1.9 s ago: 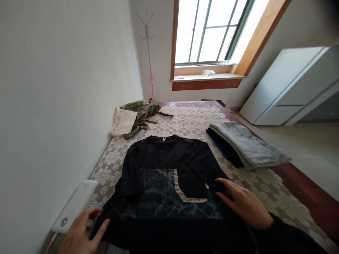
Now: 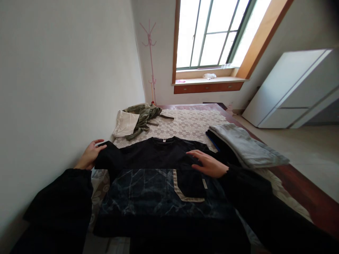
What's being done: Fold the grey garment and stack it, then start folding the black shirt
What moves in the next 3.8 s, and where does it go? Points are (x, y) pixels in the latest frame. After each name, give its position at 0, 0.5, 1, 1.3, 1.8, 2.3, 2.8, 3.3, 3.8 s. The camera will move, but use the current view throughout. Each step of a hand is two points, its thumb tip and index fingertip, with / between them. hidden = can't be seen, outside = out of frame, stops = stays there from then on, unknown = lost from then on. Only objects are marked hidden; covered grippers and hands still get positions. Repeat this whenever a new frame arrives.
left hand: (108, 146)/(104, 140) (126, 174)/(125, 164) (115, 183)/(120, 181) (114, 184)/(120, 181) (113, 188)/(121, 186) (143, 177)/(145, 164) (189, 186)/(190, 174) (221, 189)/(217, 171) (224, 193)/(219, 175)
right hand: (194, 165)/(186, 154) (176, 165)/(173, 161) (146, 157)/(145, 152) (125, 149)/(130, 149) (122, 150)/(125, 146) (203, 159)/(203, 160) (229, 176)/(232, 179) (229, 168)/(232, 171) (199, 159)/(195, 152)

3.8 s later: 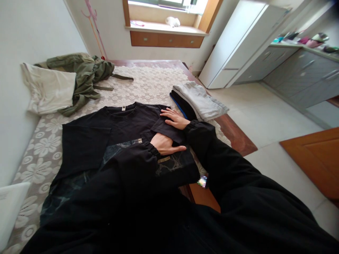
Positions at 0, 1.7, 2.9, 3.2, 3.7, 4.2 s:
right hand: (164, 123)/(160, 117) (163, 107)/(163, 110) (162, 109)/(164, 110) (163, 112)/(163, 107) (163, 129)/(158, 119) (163, 129)/(159, 118)

